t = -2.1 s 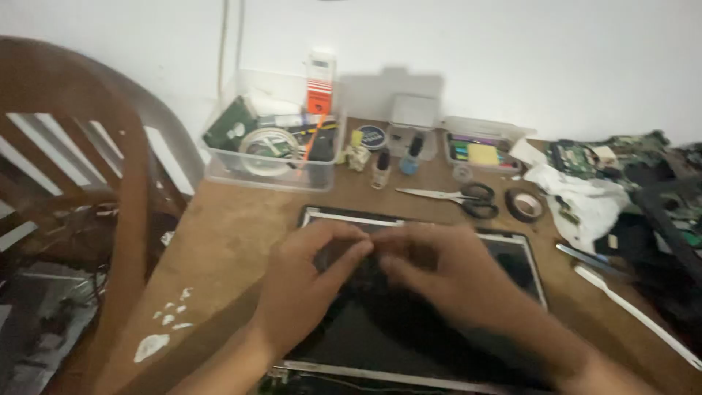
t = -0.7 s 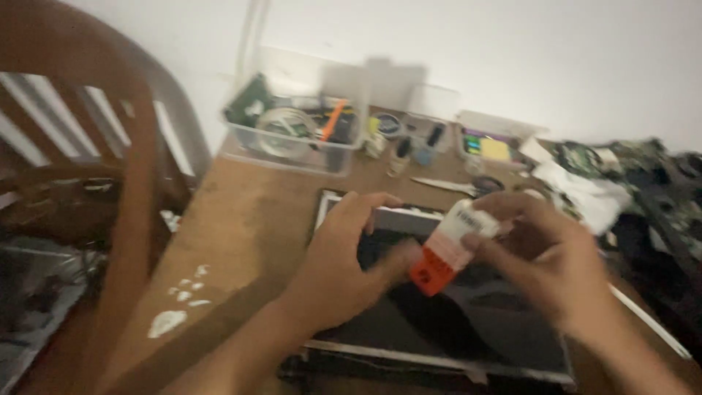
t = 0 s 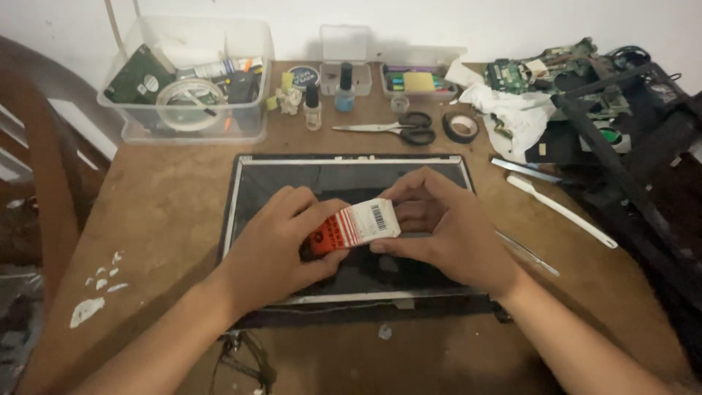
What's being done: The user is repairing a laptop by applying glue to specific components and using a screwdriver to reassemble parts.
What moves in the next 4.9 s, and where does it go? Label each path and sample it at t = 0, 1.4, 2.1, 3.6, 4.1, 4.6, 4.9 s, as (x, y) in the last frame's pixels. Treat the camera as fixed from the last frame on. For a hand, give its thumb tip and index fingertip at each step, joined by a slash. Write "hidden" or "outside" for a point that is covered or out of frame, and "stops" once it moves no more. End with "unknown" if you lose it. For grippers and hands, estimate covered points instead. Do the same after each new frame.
orange and white glue box: (353, 226) (343, 229) (346, 231) (346, 238) (349, 245) (348, 235) (349, 231)
left hand: (341, 256)/(347, 209) (329, 256)/(337, 209) (330, 259)/(338, 208) (333, 264)/(341, 221) (329, 270)/(344, 223) (330, 260)/(341, 214) (333, 254)/(340, 212)
right hand: (381, 247)/(388, 203) (396, 233)/(391, 224) (391, 254)/(373, 236) (391, 258)/(372, 258) (406, 264)/(384, 269) (387, 254)/(377, 240) (389, 240)/(389, 225)

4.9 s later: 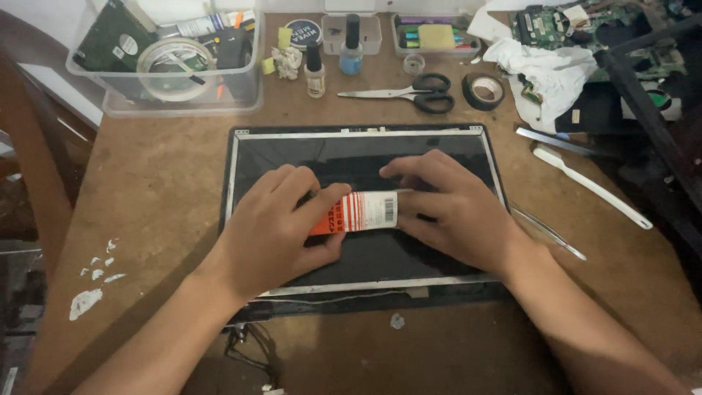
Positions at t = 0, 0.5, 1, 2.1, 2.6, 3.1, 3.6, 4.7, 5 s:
orange and white glue box: (355, 212) (331, 183) (383, 127) (420, 108) stops
white glue bottle: hidden (448, 160) (586, 99) (399, 195) (398, 201) (397, 205) (385, 239) (389, 236) (394, 233)
small white glue cap: hidden (500, 133) (666, 53) hidden hidden (388, 180) (372, 206) (399, 218) (407, 216)
left hand: (338, 237)/(345, 192) (315, 215)/(306, 168) (359, 150)/(357, 102) (338, 220)/(352, 195) (352, 231)/(363, 221) (367, 195)/(371, 146) (372, 227)/(384, 214) (391, 264)/(400, 229) (395, 265)/(397, 209)
right hand: (399, 220)/(400, 204) (502, 138)/(500, 135) (664, 55)/(659, 60) (396, 219)/(401, 192) (411, 217)/(410, 215) (402, 229)/(396, 200) (390, 251)/(365, 234) (577, 170)/(575, 162) (597, 149)/(590, 141)

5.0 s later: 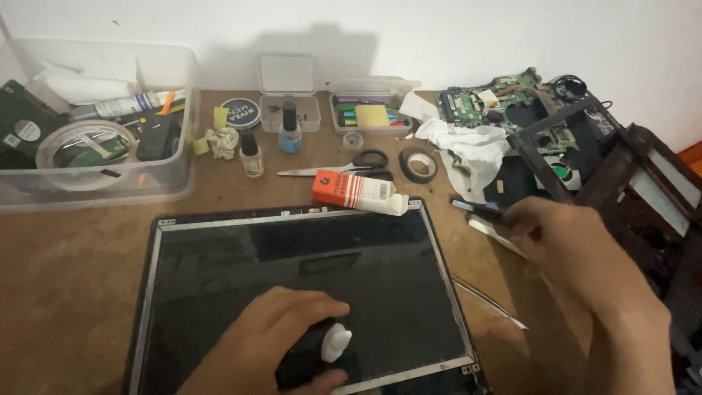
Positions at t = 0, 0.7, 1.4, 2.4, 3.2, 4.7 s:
crumpled white tissue: (468, 146) (468, 146) (468, 146) (468, 146) (468, 146) (453, 123)
left hand: (341, 380)/(340, 313) (275, 297)/(272, 281) (282, 313)/(278, 293) (281, 324)/(276, 303) (288, 327)/(279, 306) (287, 322)/(279, 302)
right hand: (518, 233)/(510, 222) (528, 194)/(529, 179) (453, 233)/(462, 220) (480, 176)/(470, 176) (489, 192)/(484, 181) (468, 130)/(462, 116)

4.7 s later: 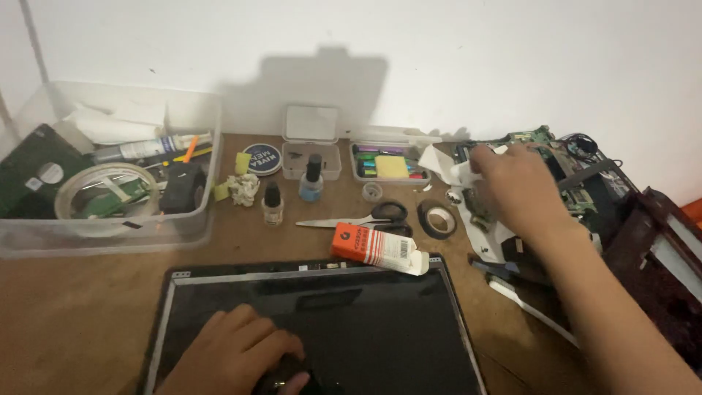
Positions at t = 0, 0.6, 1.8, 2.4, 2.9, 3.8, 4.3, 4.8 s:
crumpled white tissue: (467, 172) (503, 179) (514, 201) stops
left hand: (299, 380)/(291, 357) (309, 375)/(299, 353) outside/(286, 385) (293, 386)/(284, 369) outside/(277, 379) (118, 307)/(110, 332) (129, 300)/(137, 282) (126, 298)/(136, 287)
right hand: (484, 184)/(478, 169) (500, 174)/(512, 165) (517, 262)/(515, 244) (481, 254)/(485, 252) (490, 259)/(495, 256) (207, 269)/(201, 255) (194, 250)/(158, 243) (203, 244)/(167, 236)

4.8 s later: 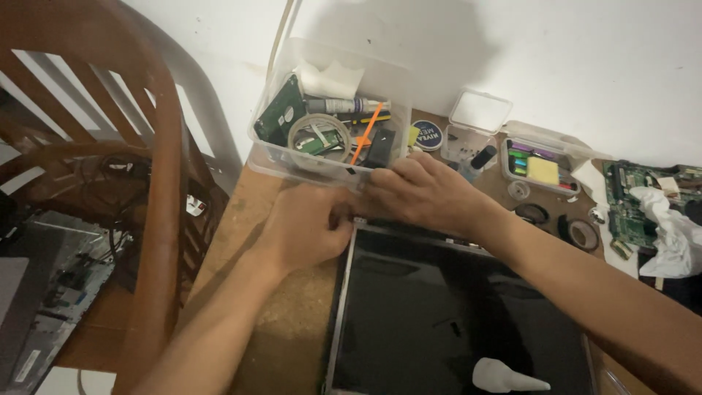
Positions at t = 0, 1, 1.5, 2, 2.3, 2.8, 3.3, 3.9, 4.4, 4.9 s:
small round lid holding screws: (598, 216) (598, 216) (598, 216) (614, 228) (615, 261) (549, 325) (555, 315) stops
left hand: (348, 220)/(352, 213) (366, 219)/(357, 209) (356, 220)/(346, 215) (357, 225)/(344, 220) (364, 223)/(348, 217) (367, 229)/(350, 219) (362, 225)/(349, 214) (343, 248)/(333, 224) (330, 251)/(327, 230) (333, 229)/(327, 212)
right hand: (395, 194)/(373, 180) (631, 311)/(638, 292) (633, 229)/(645, 204) (636, 232)/(645, 208) (646, 272)/(651, 242) (571, 344)/(563, 303) (570, 355)/(570, 305) (661, 349)/(655, 320) outside (698, 356)/(701, 346)

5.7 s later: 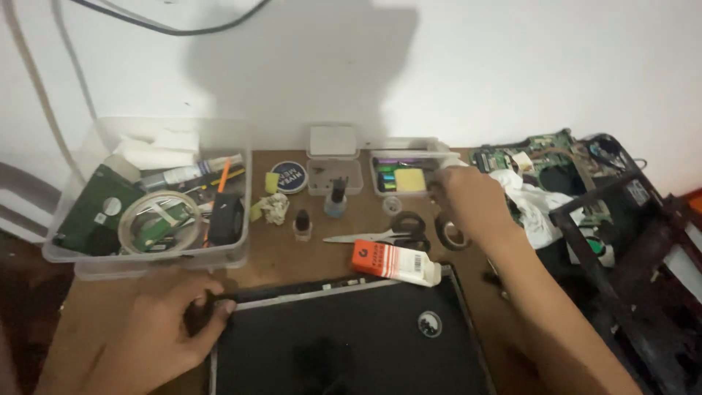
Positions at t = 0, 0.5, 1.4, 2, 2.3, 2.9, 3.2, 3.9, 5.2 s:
white glue bottle: outside outside outside outside (418, 379) outside (479, 379) (475, 349) outside
small white glue cap: hidden outside outside hidden hidden hidden outside hidden (296, 351)
left hand: (227, 307)/(215, 289) (230, 309)/(219, 303) outside outside (435, 381)/(452, 393) (555, 381)/outside (419, 345)/(434, 346) (307, 292)/(311, 288) outside
right hand: (437, 195)/(431, 180) (435, 196)/(436, 189) outside outside outside/(421, 379) outside outside (503, 382)/(471, 368) outside

